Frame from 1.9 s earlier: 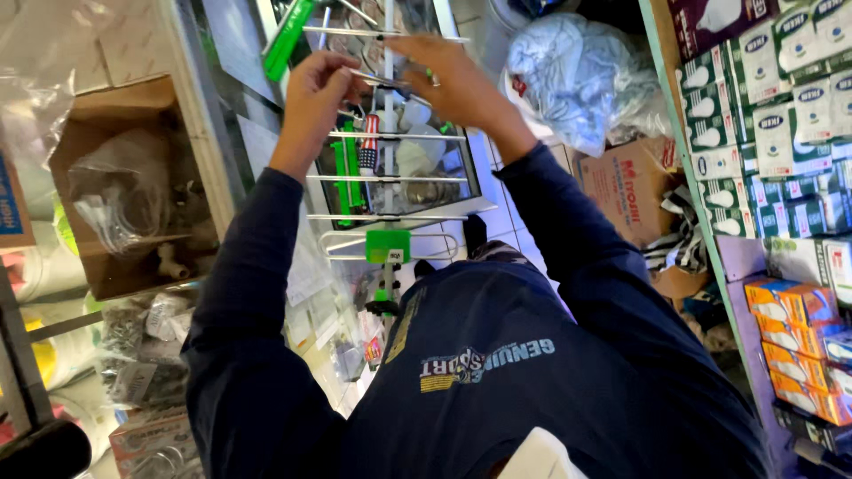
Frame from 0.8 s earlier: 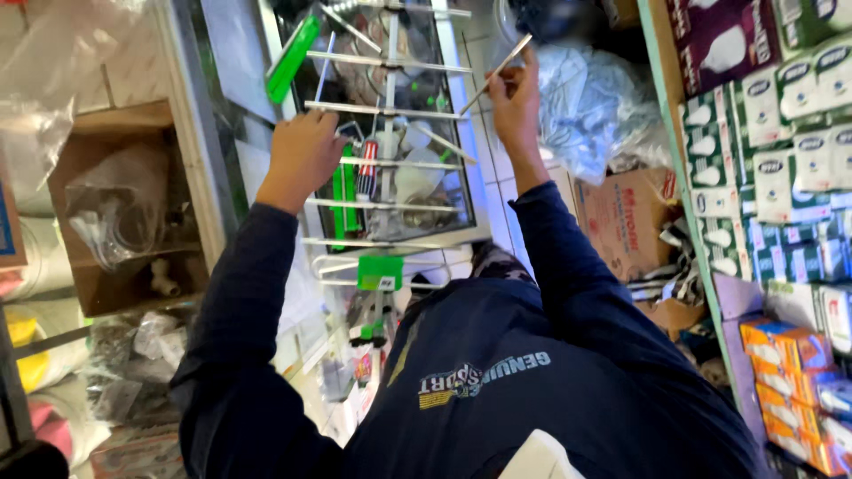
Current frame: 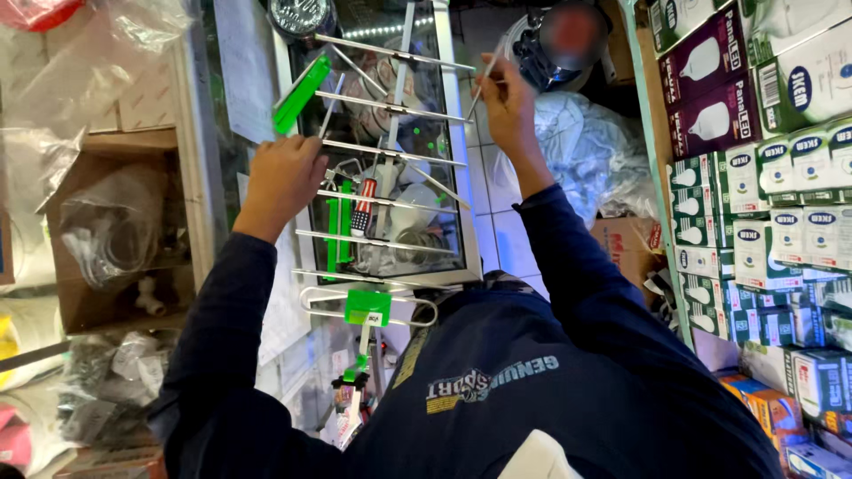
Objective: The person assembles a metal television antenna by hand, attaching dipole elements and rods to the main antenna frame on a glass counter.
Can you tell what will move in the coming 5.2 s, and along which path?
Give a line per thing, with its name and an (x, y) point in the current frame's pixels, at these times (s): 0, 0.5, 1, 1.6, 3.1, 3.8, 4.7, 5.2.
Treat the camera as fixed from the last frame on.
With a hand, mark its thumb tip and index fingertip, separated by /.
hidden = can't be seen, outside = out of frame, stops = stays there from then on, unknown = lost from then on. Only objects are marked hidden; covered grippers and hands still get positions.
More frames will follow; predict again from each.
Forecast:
short silver metal rod: (485, 80) (443, 90) (404, 82) (429, 79) (418, 78) (430, 59) (427, 109) (421, 108)
small green end cap: hidden hidden hidden hidden (414, 115) (377, 102) stops
left hand: (324, 159)/(316, 150) (339, 121)/(331, 103) unknown
right hand: (481, 84)/(482, 63) (437, 100)/(442, 81) (424, 97)/(416, 93) (455, 96)/(443, 90) (437, 94)/(431, 92) (442, 83)/(437, 71) (457, 121)/(447, 106) (450, 121)/(440, 105)

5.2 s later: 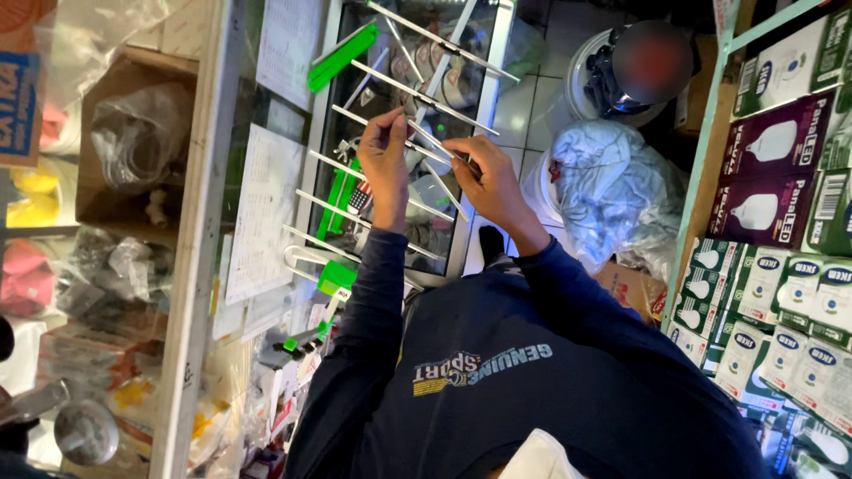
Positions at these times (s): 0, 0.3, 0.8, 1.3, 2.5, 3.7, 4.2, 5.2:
short silver metal rod: (431, 140) (438, 130) (417, 141) (452, 110) (433, 93) stops
small green end cap: (403, 116) (424, 95) (418, 94) hidden hidden hidden hidden hidden
left hand: (401, 119)/(402, 110) (418, 102)/(423, 92) (410, 103)/(417, 92) (393, 107)/(392, 100) (413, 127)/(412, 123) (463, 138)/(461, 131) (470, 138)/(466, 129) (466, 129)/(466, 126)
right hand: (456, 161)/(449, 144) (465, 154)/(462, 136) (457, 158)/(454, 142) (478, 124)/(475, 112) (490, 110)/(490, 98) (481, 144)/(481, 139) (514, 127)/(516, 122) (480, 133)/(482, 131)

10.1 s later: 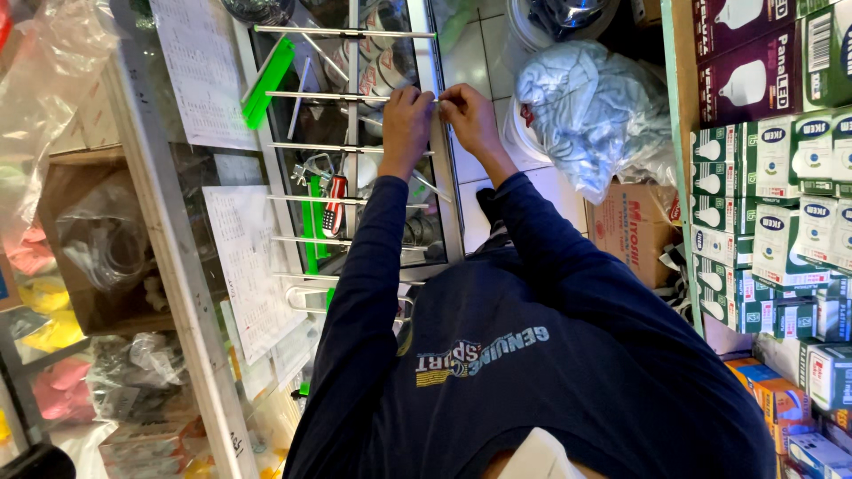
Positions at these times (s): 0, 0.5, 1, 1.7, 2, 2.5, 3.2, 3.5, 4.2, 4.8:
left hand: (431, 106)/(431, 99) (431, 106)/(433, 99) (428, 105)/(424, 84) (430, 95)/(403, 62) (429, 93)/(400, 61) (404, 111)/(374, 84) (361, 146)/(338, 137) stops
right hand: (444, 104)/(443, 99) (444, 103)/(444, 101) (444, 97)/(436, 94) (446, 95)/(427, 94) (446, 98)/(421, 98) (442, 98)/(427, 101) (441, 110)/(438, 91) (398, 138)/(382, 130) (388, 141)/(385, 137) (384, 129)/(378, 126)

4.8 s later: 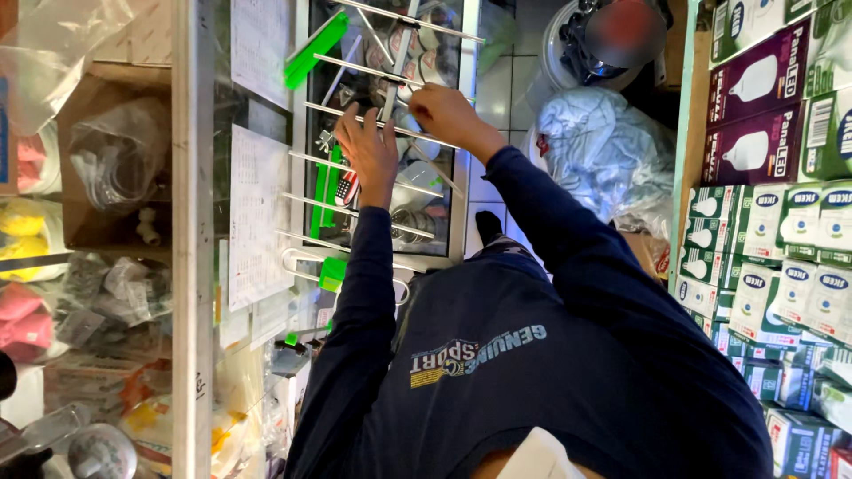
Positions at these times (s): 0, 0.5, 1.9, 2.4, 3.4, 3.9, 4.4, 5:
left hand: (393, 124)/(378, 111) (427, 116)/(428, 110) (357, 156)/(374, 145) (384, 120)/(393, 115) (316, 65)/(316, 58) (311, 50)/(302, 39) (308, 56)/(302, 46) outside
right hand: (420, 117)/(415, 112) (437, 120)/(435, 111) (559, 216)/(562, 209) (527, 248)/(529, 238) (453, 94)/(457, 88) (448, 100)/(451, 94) (446, 103)/(450, 94) (497, 83)/(498, 73)

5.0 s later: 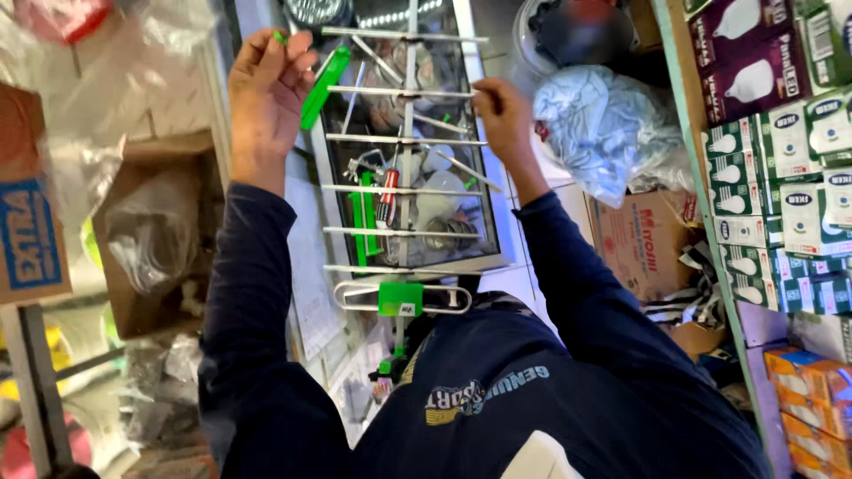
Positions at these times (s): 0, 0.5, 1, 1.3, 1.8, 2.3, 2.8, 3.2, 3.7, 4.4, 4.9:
small green end cap: (280, 37) (305, 24) hidden hidden hidden hidden hidden hidden hidden hidden hidden
left hand: (275, 45)/(280, 39) (297, 33)/(305, 30) (289, 79)/(290, 76) (293, 77)/(291, 76) (304, 93)/(302, 92) (307, 94)/(305, 96) (306, 91)/(306, 94) (304, 94)/(304, 99) (309, 89)/(307, 95) (314, 98)/(298, 101) (310, 102)/(298, 106)
right hand: (476, 92)/(475, 83) (411, 54)/(409, 18) (466, 110)/(473, 81) (459, 110)/(468, 84) (460, 111)/(460, 103) (458, 111)/(457, 105) (459, 111)/(458, 105) (458, 111)/(456, 106) (457, 110)/(456, 104) (454, 106)/(454, 100) (450, 112)/(449, 106)

